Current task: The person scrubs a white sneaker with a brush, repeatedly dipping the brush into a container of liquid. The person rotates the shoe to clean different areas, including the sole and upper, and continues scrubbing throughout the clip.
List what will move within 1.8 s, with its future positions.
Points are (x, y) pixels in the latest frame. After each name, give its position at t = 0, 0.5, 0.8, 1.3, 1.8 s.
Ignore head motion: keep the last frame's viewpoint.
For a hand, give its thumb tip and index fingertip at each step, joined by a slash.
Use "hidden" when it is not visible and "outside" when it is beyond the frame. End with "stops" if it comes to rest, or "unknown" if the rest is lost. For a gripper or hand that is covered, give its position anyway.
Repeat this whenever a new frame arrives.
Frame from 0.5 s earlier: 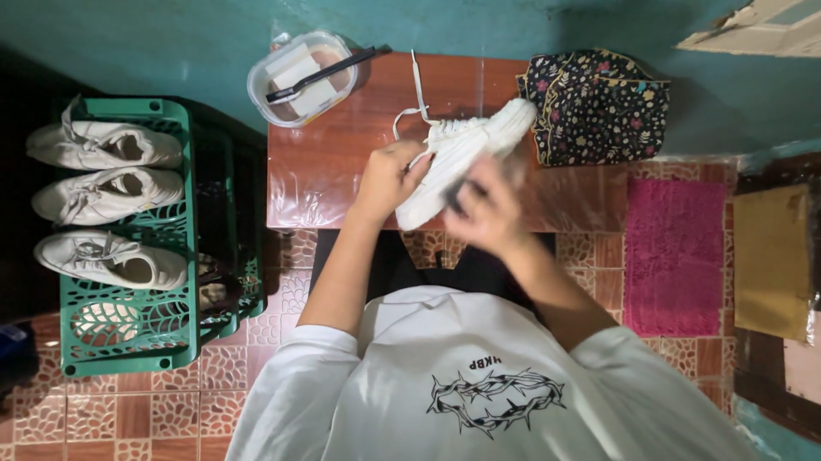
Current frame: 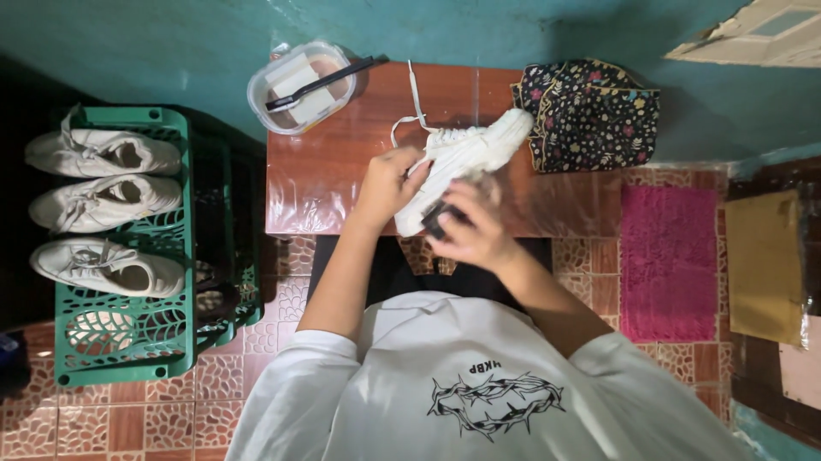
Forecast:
dark scrubbing brush: (453, 209) (456, 205) (454, 209) (468, 191) (486, 169)
right hand: (427, 233)/(438, 223) (426, 230)/(443, 221) (427, 236)/(437, 229) (437, 214)/(451, 208) (454, 193)/(473, 180)

